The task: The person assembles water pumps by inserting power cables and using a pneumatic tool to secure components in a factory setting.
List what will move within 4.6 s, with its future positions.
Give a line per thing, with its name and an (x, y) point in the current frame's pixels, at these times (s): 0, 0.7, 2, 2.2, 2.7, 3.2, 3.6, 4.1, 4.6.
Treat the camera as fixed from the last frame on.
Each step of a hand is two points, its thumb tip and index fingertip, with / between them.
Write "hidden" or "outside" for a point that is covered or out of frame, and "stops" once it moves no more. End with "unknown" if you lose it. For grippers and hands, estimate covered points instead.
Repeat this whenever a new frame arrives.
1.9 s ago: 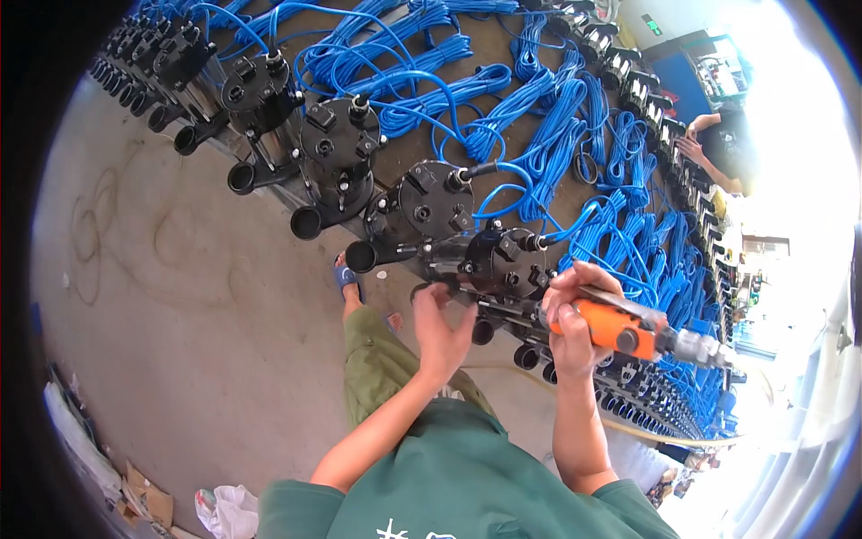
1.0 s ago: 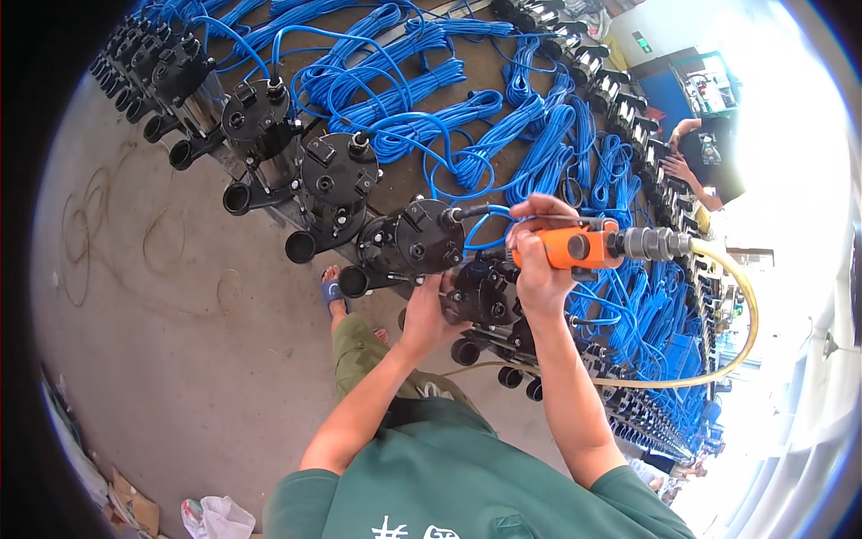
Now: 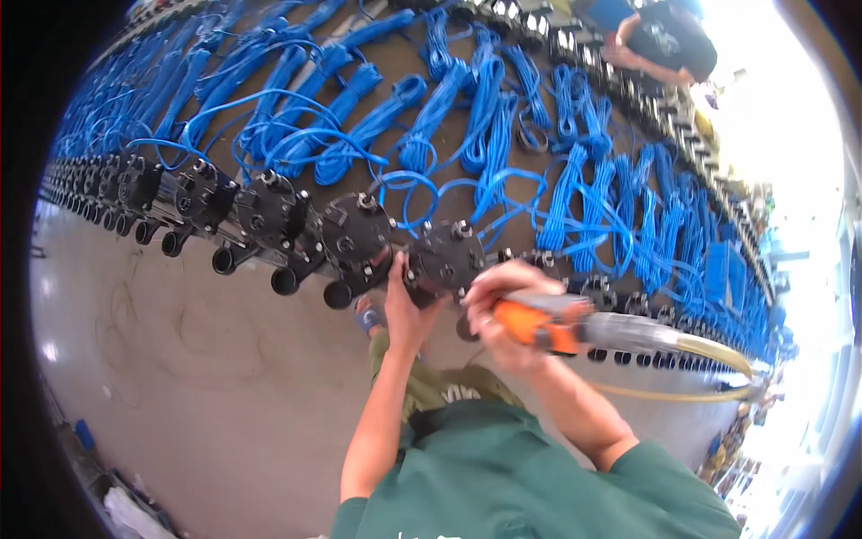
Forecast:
orange pneumatic wrench with air hose: (541, 325) (607, 253) (655, 319) (715, 311) (672, 324) (631, 305) (669, 280) (594, 266) (582, 246)
left hand: (446, 296)/(399, 256) (452, 335)/(440, 313) (466, 304)/(467, 297) (520, 190)/(513, 187) (494, 275)/(496, 279) (489, 281)/(492, 281) (461, 276)/(468, 276) (473, 277)/(474, 273) (530, 159)/(521, 160)
right hand: (481, 314)/(474, 284) (547, 230)/(558, 193) (626, 293)/(637, 250) (693, 300)/(704, 270) (650, 308)/(655, 301) (598, 273)/(607, 267) (633, 261)/(645, 252) (549, 238)/(560, 225) (537, 228)/(549, 211)

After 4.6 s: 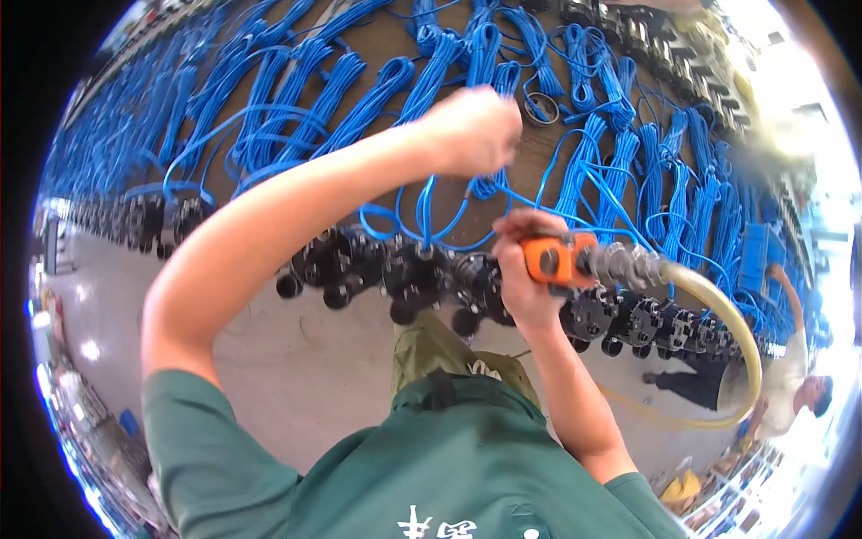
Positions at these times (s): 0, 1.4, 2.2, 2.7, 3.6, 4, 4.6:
orange pneumatic wrench with air hose: (556, 260) (609, 359) (580, 361) (592, 262) (600, 358) (549, 335) (578, 251)
left hand: (501, 150)/(492, 151) (504, 304)/(512, 307) (511, 313)/(454, 278) (513, 313)/(472, 265) (498, 298)/(457, 260) (488, 293)/(458, 262) (506, 316)/(502, 298)
right hand: (501, 241)/(515, 219) (583, 344)/(594, 306) (528, 353)/(531, 303) (530, 252)/(532, 210) (545, 348)/(547, 323) (522, 340)/(516, 321) (550, 263)/(553, 244)

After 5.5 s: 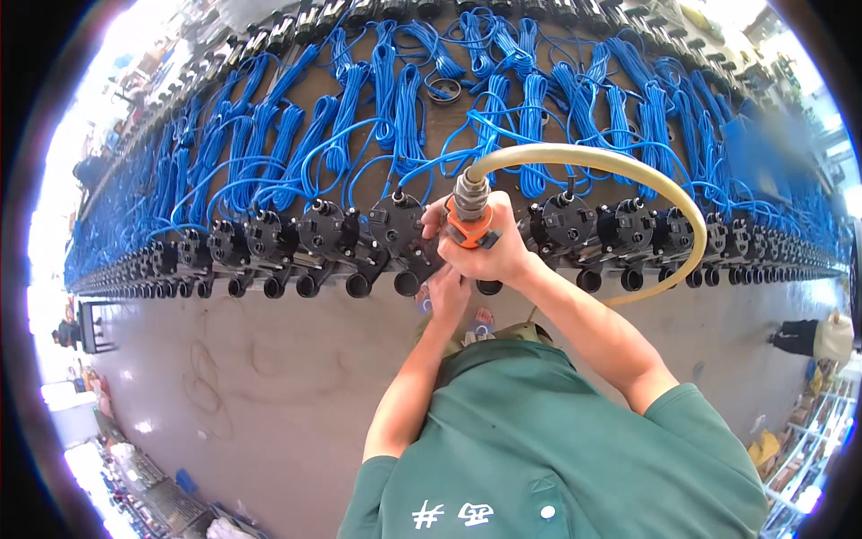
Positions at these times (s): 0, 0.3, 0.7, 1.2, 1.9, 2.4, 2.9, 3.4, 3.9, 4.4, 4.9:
orange pneumatic wrench with air hose: (469, 222) (456, 224) (486, 253) (570, 243) (551, 164) (546, 173) (480, 133) (445, 184) (479, 181) (615, 203) (588, 228)
left hand: (465, 275)/(463, 269) (460, 289)/(458, 280) (479, 300)/(473, 298) (446, 187)/(446, 187) (480, 236)/(483, 236) (456, 230)/(467, 231) (454, 241)/(461, 239) (456, 243)/(456, 239) (456, 236)/(454, 233) (422, 221)/(425, 217) (511, 256)/(514, 249)
right hand: (445, 241)/(433, 225) (438, 243)/(430, 214) (449, 273)/(441, 225) (508, 224)/(517, 198) (517, 163)/(533, 150) (512, 173)/(528, 159) (464, 155)/(484, 124) (431, 186)/(435, 167) (449, 185)/(454, 165) (568, 202)/(573, 159) (557, 233)/(550, 191)

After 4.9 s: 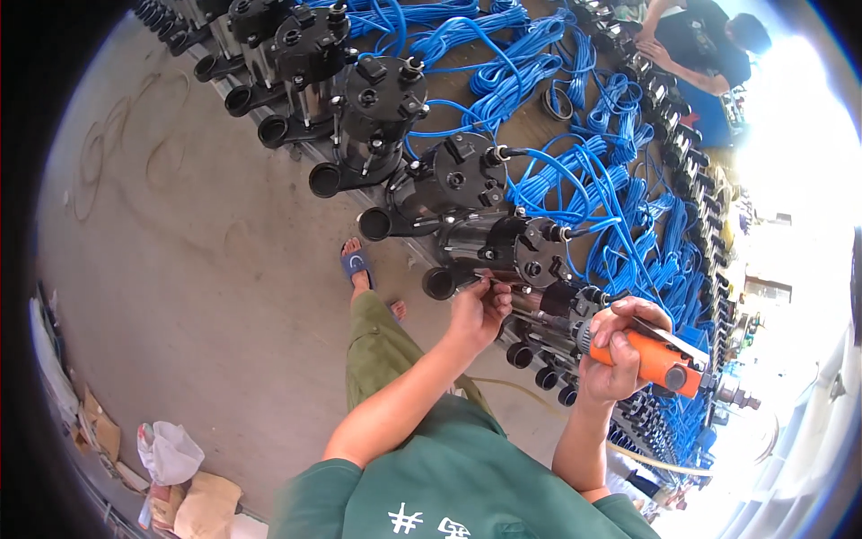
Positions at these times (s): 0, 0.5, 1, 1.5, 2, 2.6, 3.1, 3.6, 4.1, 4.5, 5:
orange pneumatic wrench with air hose: (649, 358) (631, 327) (637, 318) (637, 316) (630, 314) (612, 261) (572, 171) (643, 223) (663, 306) (608, 309) (639, 364)
left hand: (482, 279)/(491, 277) (482, 276)/(492, 278) (483, 278)/(492, 277) (479, 281)/(490, 281) (494, 286)/(459, 258) (491, 278)/(464, 215) (482, 274)/(455, 212) (461, 302)/(464, 282) (483, 295)/(483, 287) (474, 292)/(472, 288) (516, 291)/(507, 285)
right hand: (619, 337)/(645, 302) (593, 303)/(611, 282) (604, 298)/(622, 266) (601, 296)/(618, 267) (590, 296)/(604, 261) (562, 241)/(572, 197) (555, 164)/(561, 141) (625, 225)/(637, 209) (640, 296)/(664, 272) (587, 313)/(593, 295) (629, 348)/(655, 319)

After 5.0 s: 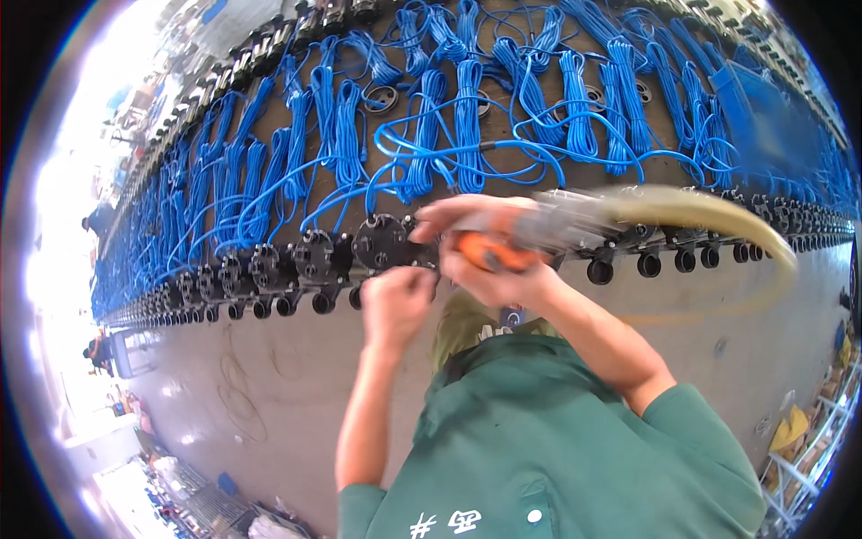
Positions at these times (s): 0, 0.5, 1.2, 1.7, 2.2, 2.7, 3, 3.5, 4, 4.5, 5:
orange pneumatic wrench with air hose: (498, 247) (639, 235) (515, 194) (519, 183) (424, 208) (447, 210) (459, 206) (457, 166) (572, 234) (567, 217) (542, 220)
left hand: (426, 272)/(422, 273) (464, 205)/(462, 204) (479, 243)/(483, 240) (452, 241)/(453, 240) (447, 246)/(448, 242) (450, 241)/(448, 234) (447, 238)/(445, 232) (356, 134)/(358, 137) (511, 256)/(512, 250) stops
right hand: (455, 254)/(434, 213) (595, 225)/(618, 201) (488, 183)/(497, 162) (489, 179)/(510, 151) (416, 203)/(421, 172) (422, 208)/(417, 174) (419, 204)/(415, 175) (419, 183)/(411, 152) (546, 237)/(523, 175) (539, 224)/(519, 169) (512, 233)/(498, 184)

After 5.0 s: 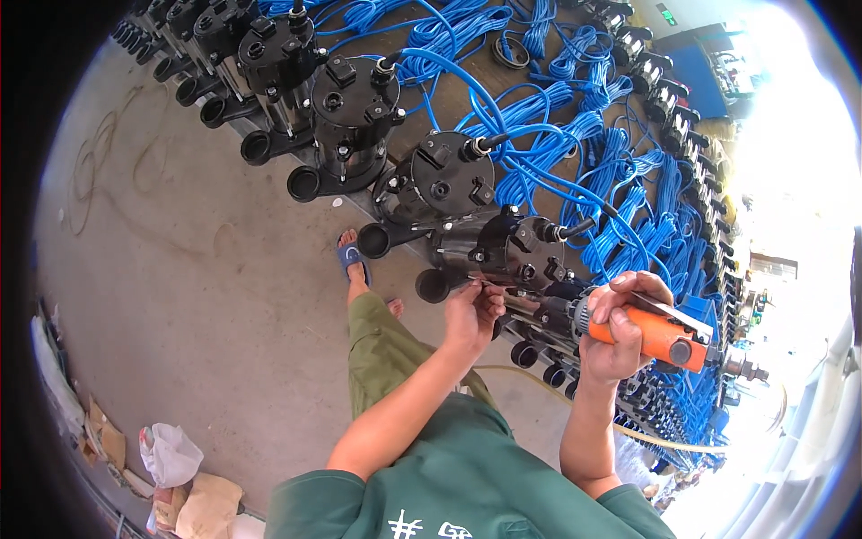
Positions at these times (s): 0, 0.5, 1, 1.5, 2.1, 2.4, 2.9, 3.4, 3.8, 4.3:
orange pneumatic wrench with air hose: (656, 334) (626, 329) (622, 307) (664, 260) (700, 296) (626, 248) (641, 256) (621, 341) (595, 316) (654, 429)
left hand: (475, 284)/(484, 281) (480, 292)/(466, 280) (487, 286)/(458, 217) (491, 291)/(483, 221) (472, 275)/(448, 212) (485, 274)/(436, 226) (473, 301)/(474, 286) (474, 294)/(474, 289) (469, 296)/(468, 292) (643, 231)/(640, 225)
right hand: (620, 315)/(644, 272) (578, 308)/(594, 274) (563, 282)/(582, 237) (607, 225)/(624, 176) (657, 248)/(685, 211) (611, 240)/(623, 224) (623, 260)/(646, 237) (601, 336)/(618, 313) (570, 320)/(587, 294) (642, 396)/(661, 380)

